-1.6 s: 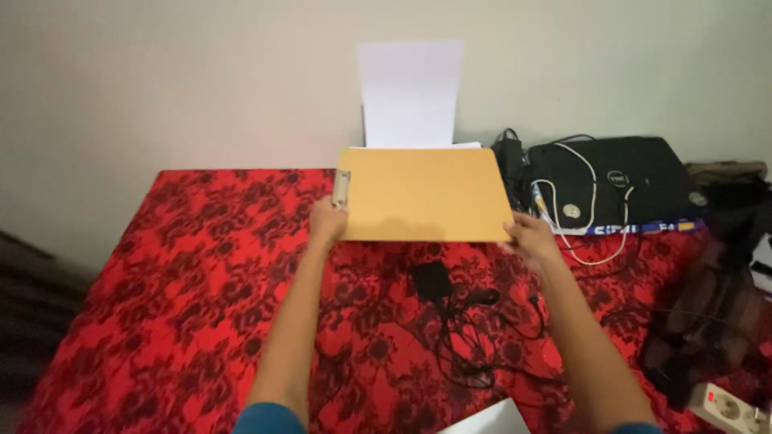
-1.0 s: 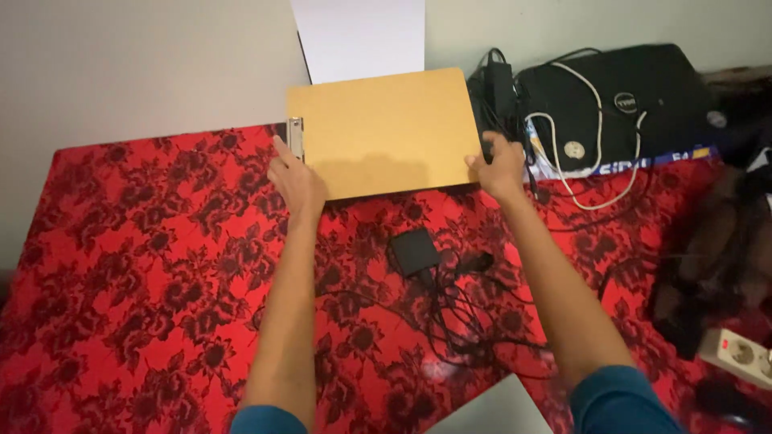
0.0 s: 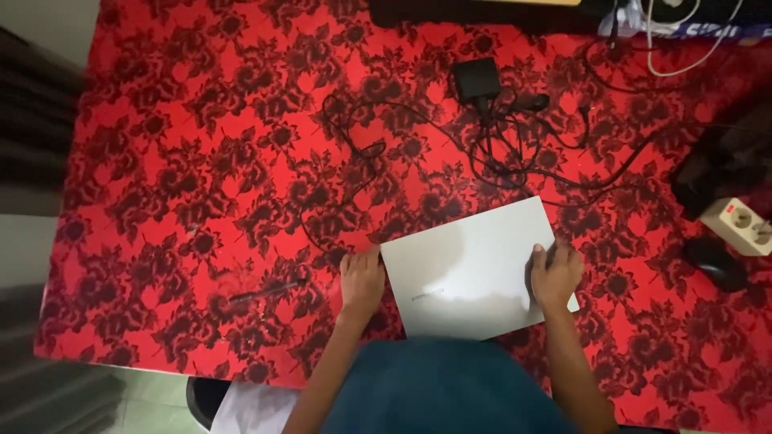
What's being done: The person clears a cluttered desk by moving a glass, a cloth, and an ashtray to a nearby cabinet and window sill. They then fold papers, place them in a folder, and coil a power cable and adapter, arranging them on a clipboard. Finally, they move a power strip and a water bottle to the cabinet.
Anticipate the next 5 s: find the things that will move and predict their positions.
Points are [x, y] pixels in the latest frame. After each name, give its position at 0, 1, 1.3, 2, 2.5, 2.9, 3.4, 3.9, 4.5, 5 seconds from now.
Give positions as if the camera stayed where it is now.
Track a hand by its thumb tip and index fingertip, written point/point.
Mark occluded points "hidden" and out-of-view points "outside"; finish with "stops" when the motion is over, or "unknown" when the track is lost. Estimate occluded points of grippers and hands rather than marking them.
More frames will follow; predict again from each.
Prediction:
black wired mouse: [715, 264] [715, 264] [715, 264] [715, 264] [715, 264] [701, 258] [519, 291] [348, 354] [280, 399] [273, 401]
left hand: [379, 264]/[377, 246] [377, 264]/[378, 255] [373, 259]/[378, 250] [336, 279]/[334, 268] [369, 264]/[377, 251] [384, 271]/[391, 266] [397, 301]/[399, 286] [322, 393]/[315, 355] [269, 428]/[256, 399] [269, 411]/[258, 386]
right hand: [537, 244]/[558, 238] [535, 247]/[557, 241] [537, 247]/[557, 237] [531, 248]/[552, 239] [664, 247]/[676, 237] [688, 270]/[709, 245] [514, 303]/[521, 263] [340, 375]/[345, 317] [284, 421]/[273, 364] [269, 433]/[257, 378]

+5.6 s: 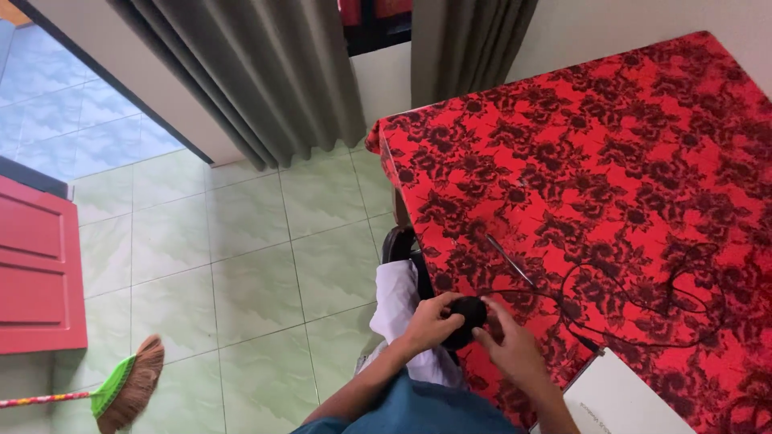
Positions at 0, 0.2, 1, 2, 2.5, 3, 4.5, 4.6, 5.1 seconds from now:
black wired mouse: [463, 319] [466, 327] [564, 383] outside outside outside [569, 394] [573, 398] [575, 377]
left hand: [457, 317]/[466, 300] [456, 321]/[469, 303] [555, 395]/[546, 393] outside outside outside [548, 383]/[556, 388] [558, 385]/[631, 385] [555, 368]/[633, 335]
right hand: [474, 327]/[483, 299] [534, 316]/[537, 313] [576, 362]/[572, 351] outside outside outside [628, 365]/[622, 364] [625, 361]/[620, 355] [590, 367]/[592, 367]

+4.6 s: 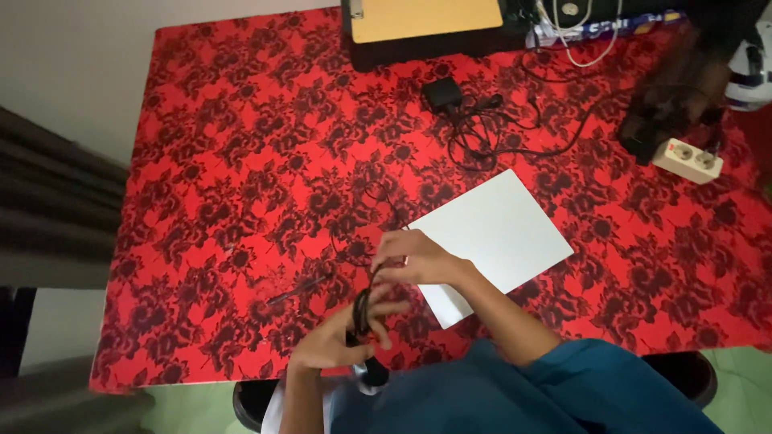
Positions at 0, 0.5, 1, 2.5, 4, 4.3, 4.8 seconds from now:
black wired mouse: [370, 373] [364, 357] [365, 358] [343, 365] [269, 369] [323, 361] [344, 362]
left hand: [378, 350]/[389, 286] [375, 329]/[360, 253] [340, 340]/[314, 264] [368, 349]/[367, 300] [274, 311]/[265, 272] [321, 351]/[317, 346] [299, 332]/[294, 301]
right hand: [376, 274]/[372, 274] [366, 320]/[366, 316] [355, 274]/[350, 267] [372, 345]/[373, 324] [413, 215]/[426, 208] [383, 164]/[387, 173] [346, 266]/[337, 244]

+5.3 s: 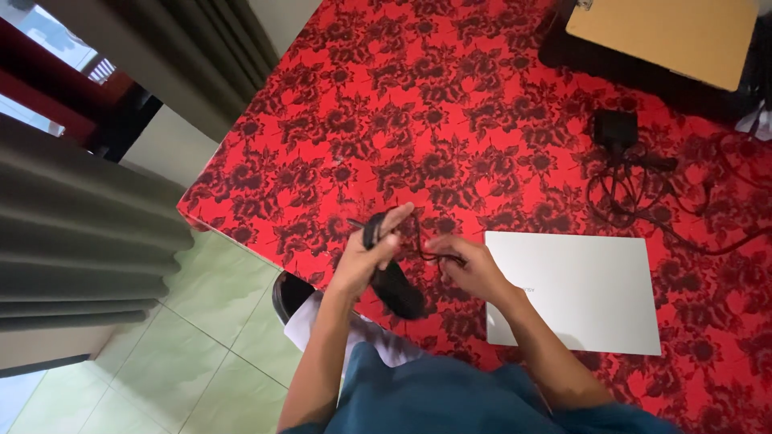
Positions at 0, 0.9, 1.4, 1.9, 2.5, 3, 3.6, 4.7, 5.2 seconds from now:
black wired mouse: [398, 293] [394, 257] [395, 258] [410, 274] [399, 290] [418, 292] [399, 295] [373, 321] [362, 271]
left hand: [398, 236]/[404, 204] [391, 225]/[383, 231] [370, 229]/[373, 202] [409, 234]/[414, 222] [429, 254]/[414, 242] [439, 258]/[431, 231] [415, 243]/[413, 236] [348, 262]/[371, 257] [364, 247]/[331, 178]
right hand: [440, 259]/[431, 249] [453, 246]/[446, 235] [509, 205]/[511, 199] [501, 192]/[465, 217] [520, 198]/[480, 228] [524, 197]/[499, 229] [481, 230]/[499, 196] [539, 174]/[531, 176] [439, 303]/[421, 308]

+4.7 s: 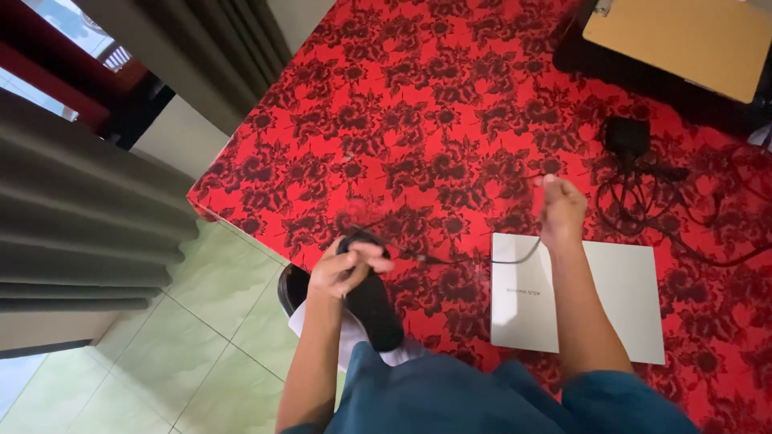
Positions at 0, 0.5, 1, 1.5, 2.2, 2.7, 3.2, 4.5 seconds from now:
black wired mouse: [378, 316] [370, 266] [405, 316] [375, 300] [377, 268] [425, 319] [471, 351] [587, 302]
left hand: [356, 256]/[379, 252] [373, 241]/[344, 172] [414, 299]/[441, 242] [401, 281]/[402, 273] [388, 267]/[412, 232] [431, 318]/[435, 310] [465, 325]/[485, 302] [567, 262]/[571, 261]
right hand: [549, 178]/[541, 180] [445, 301]/[427, 305] [428, 203]/[422, 196] [418, 278]/[417, 269] [401, 309]/[405, 300] [499, 287]/[437, 261] [490, 262]/[496, 286] [584, 246]/[573, 257]

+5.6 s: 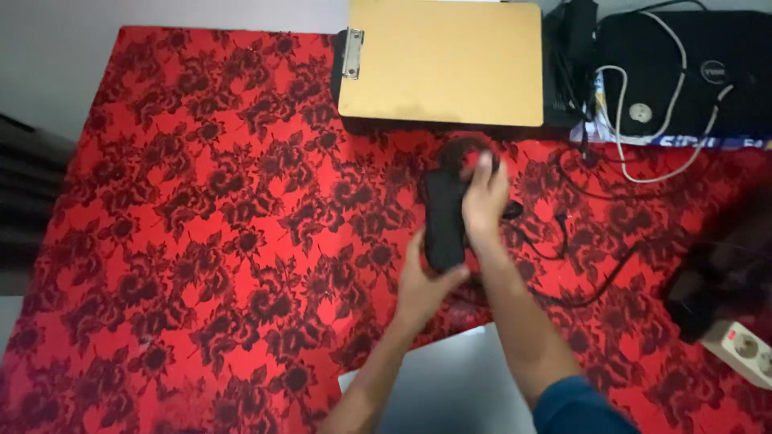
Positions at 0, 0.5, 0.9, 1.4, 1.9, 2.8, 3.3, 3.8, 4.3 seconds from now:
black wired mouse: [444, 231] [395, 67] [391, 61] [384, 49] [385, 52] [392, 68] stops
black power adapter with cable: [442, 184] [442, 184] [442, 184] [442, 184] [442, 184] [447, 188] [434, 208] [568, 184] [595, 259]
left hand: [468, 269]/[422, 227] [407, 89]/[377, 65] [407, 73]/[372, 48] [381, 185]/[360, 161] [372, 224]/[366, 203] [441, 322]/[445, 295] [473, 324]/[456, 272] [541, 356]/[544, 338] [547, 328]/[565, 311]
right hand: [491, 156]/[472, 174] [426, 32]/[427, 53] [436, 56]/[443, 66] [405, 92]/[416, 58] [403, 48]/[412, 50] [441, 262]/[462, 230] [449, 278]/[454, 260] [616, 394]/[661, 351] [540, 390]/[597, 316]

